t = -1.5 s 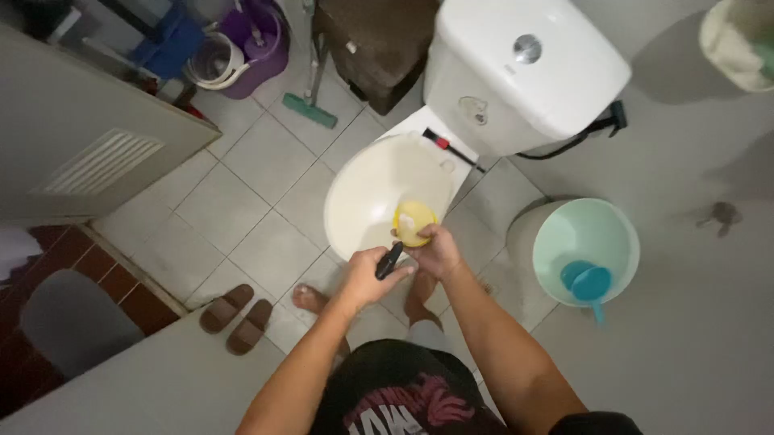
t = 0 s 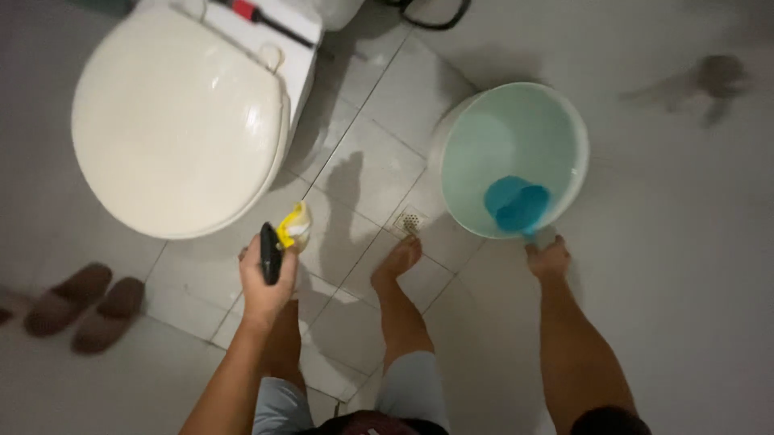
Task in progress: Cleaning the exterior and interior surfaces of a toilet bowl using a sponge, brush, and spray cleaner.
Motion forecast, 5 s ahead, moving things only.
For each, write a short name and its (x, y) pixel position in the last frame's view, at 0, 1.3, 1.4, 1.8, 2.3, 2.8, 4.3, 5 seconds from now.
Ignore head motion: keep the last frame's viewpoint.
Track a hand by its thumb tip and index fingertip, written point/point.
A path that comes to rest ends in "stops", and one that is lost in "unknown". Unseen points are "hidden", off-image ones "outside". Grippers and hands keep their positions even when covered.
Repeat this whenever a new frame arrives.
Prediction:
spray bottle with black trigger head: (270, 254) (327, 222) (331, 223) (341, 226) (312, 269) (259, 362) (71, 395) (50, 358)
round yellow sponge: (294, 226) (342, 200) (346, 201) (359, 211) (331, 240) (314, 253) (94, 306) (113, 246)
blue plastic water dipper: (521, 208) (461, 205) (441, 220) (431, 221) (507, 209) stops
left hand: (291, 250)/(281, 249) (341, 217)/(333, 212) (347, 220)/(340, 215) (355, 231)/(344, 221) (332, 268)/(325, 262) (286, 365)/(265, 325) (90, 420)/(90, 380) (83, 372)/(77, 363)
right hand: (525, 246)/(551, 241) (454, 233)/(461, 231) (439, 250)/(447, 248) (427, 259)/(436, 255) (449, 218)/(477, 202) (305, 247)/(296, 238) (71, 290)/(98, 270) (107, 242)/(106, 231)

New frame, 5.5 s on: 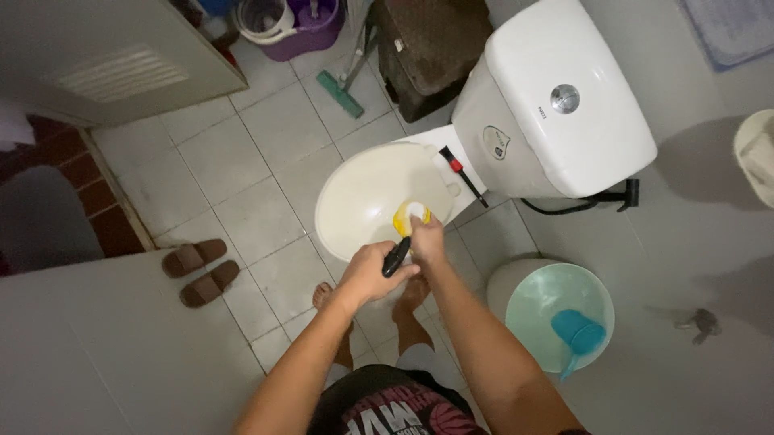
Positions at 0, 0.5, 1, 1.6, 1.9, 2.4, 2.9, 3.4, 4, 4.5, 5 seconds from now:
spray bottle with black trigger head: (395, 257) (397, 257) (408, 251) (428, 234) (461, 218) (534, 181) (568, 157) (569, 152) (575, 145) (574, 146) (568, 142)
round yellow sponge: (411, 217) (405, 216) (422, 205) (440, 180) (483, 183) (608, 128) (634, 98) (624, 95) (629, 88) (624, 67) (616, 82)
left hand: (418, 272)/(389, 273) (420, 272)/(392, 268) (429, 268)/(405, 262) (452, 258)/(438, 243) (483, 242)/(455, 228) (572, 194)/(526, 194) (604, 168)/(562, 168) (607, 156)/(564, 158) (614, 153)/(569, 156) (608, 153)/(569, 151) (602, 143)/(570, 141)
right hand: (413, 216)/(412, 206) (429, 203)/(416, 203) (444, 198)/(420, 198) (469, 174)/(455, 171) (497, 175)/(476, 164) (609, 148)/(647, 113) (584, 121)/(640, 97) (570, 123)/(610, 87) (596, 108)/(647, 83) (589, 84)/(631, 57) (562, 90)/(599, 70)

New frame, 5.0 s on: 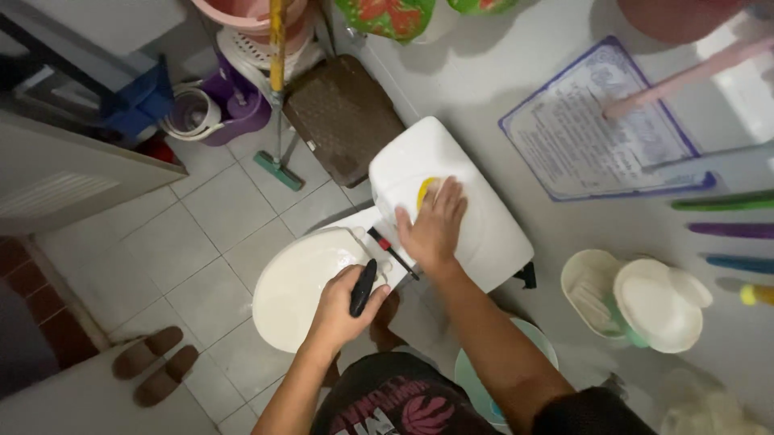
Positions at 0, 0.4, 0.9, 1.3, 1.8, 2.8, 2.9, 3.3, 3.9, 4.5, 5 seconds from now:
spray bottle with black trigger head: (362, 289) (361, 282) (361, 284) (362, 281) (356, 284) (339, 313) (336, 314) (319, 322) (299, 330) (289, 341) (351, 339)
round yellow sponge: (431, 195) (462, 167) (430, 118) (389, 143) (439, 125) (490, 259) (490, 240) (380, 195) (346, 200) (422, 260) (445, 251)
left hand: (386, 286)/(367, 284) (386, 282)/(367, 279) (387, 282)/(371, 276) (386, 278)/(369, 276) (385, 281)/(370, 270) (364, 313)/(353, 302) (359, 316)/(343, 311) (337, 320)/(323, 308) (313, 327)/(302, 320) (306, 336)/(293, 339) (369, 344)/(353, 341)
right hand: (389, 210)/(418, 185) (433, 184)/(460, 162) (419, 125)/(442, 118) (389, 141)/(397, 145) (431, 145)/(441, 131) (473, 261)/(496, 257) (480, 259)/(506, 246) (388, 239)/(373, 216) (374, 246)/(352, 220) (425, 284)/(408, 263) (431, 261)/(450, 245)

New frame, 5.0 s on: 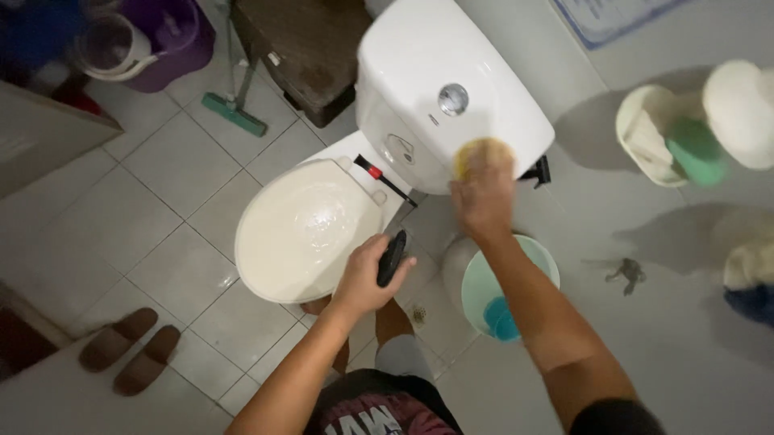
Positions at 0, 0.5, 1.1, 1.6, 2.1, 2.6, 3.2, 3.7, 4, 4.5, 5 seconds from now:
spray bottle with black trigger head: (391, 259) (452, 239) (428, 279) (430, 264) (409, 281) (391, 279) (384, 282) (382, 286) stops
round yellow sponge: (483, 160) (499, 157) (491, 181) (502, 177) (477, 186) (462, 192) (436, 198) (456, 192) (428, 216) (448, 180) (409, 204)
left hand: (414, 261)/(392, 262) (478, 247)/(453, 246) (454, 279)/(436, 280) (451, 269)/(433, 264) (428, 282)/(420, 275) (409, 281)/(403, 277) (402, 284)/(397, 278) (399, 288)/(395, 281) (397, 286)/(392, 282) (392, 289)/(388, 284) (391, 286)/(386, 280)
right hand: (465, 176)/(491, 150) (493, 171)/(505, 141) (472, 191)/(463, 180) (488, 194)/(491, 179) (456, 197)/(469, 183) (452, 207)/(465, 195) (426, 211)/(441, 203) (451, 201)/(454, 187) (428, 217)/(432, 215) (434, 206)/(420, 193) (419, 217)/(405, 202)

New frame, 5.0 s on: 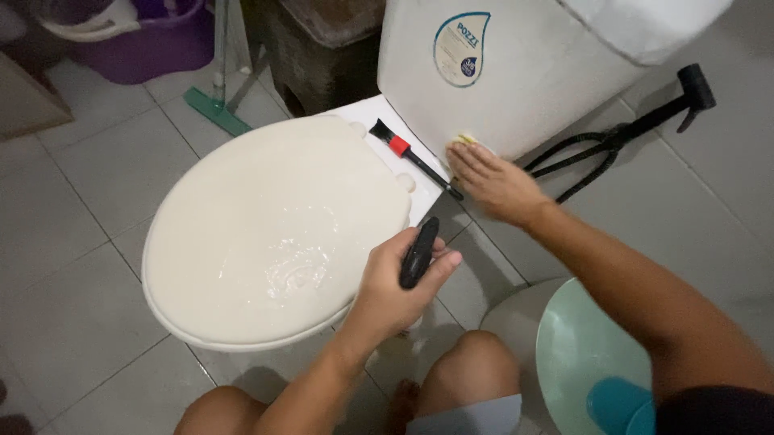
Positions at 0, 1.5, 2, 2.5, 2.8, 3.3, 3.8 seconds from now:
spray bottle with black trigger head: (417, 255) (386, 144) (382, 148) (362, 148) (359, 156) (346, 148) (338, 145)
round yellow sponge: (464, 146) (461, 83) (471, 52) (458, 27) (408, 38) (578, 55) (417, 80)
left hand: (455, 258)/(437, 254) (432, 170)/(412, 146) (420, 160)/(384, 165) (401, 161)/(377, 161) (398, 163)/(366, 161) (388, 160)/(371, 158) (381, 156)/(361, 158)
right hand: (480, 173)/(457, 141) (475, 106)/(461, 66) (471, 87)/(462, 33) (446, 100)/(431, 59) (416, 87)/(393, 48) (536, 98)/(525, 42) (404, 132)/(390, 99)

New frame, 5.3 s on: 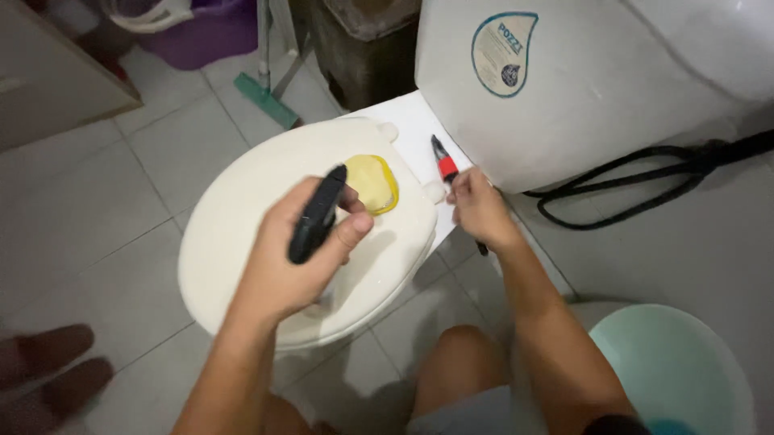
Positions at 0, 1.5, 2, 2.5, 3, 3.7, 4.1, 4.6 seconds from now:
spray bottle with black trigger head: (316, 219) (429, 142) (436, 139) (436, 141) (434, 138) (433, 110) (425, 60) (372, 25)
black brush with red band: (457, 190) (491, 161) (502, 125) (492, 76) (496, 101) (492, 81) (483, 2) outside
left hand: (372, 219)/(359, 209) (476, 133)/(431, 150) (485, 137)/(436, 154) (489, 138)/(436, 155) (487, 134)/(433, 153) (487, 101)/(433, 123) (463, 45)/(428, 69) (412, 9)/(381, 38)
right hand: (465, 188)/(465, 168) (522, 191)/(544, 193) (495, 162)/(490, 181) (487, 117)/(482, 138) (483, 131)/(489, 169) (478, 133)/(475, 156) (465, 78)/(463, 83) (416, 42)/(415, 44)

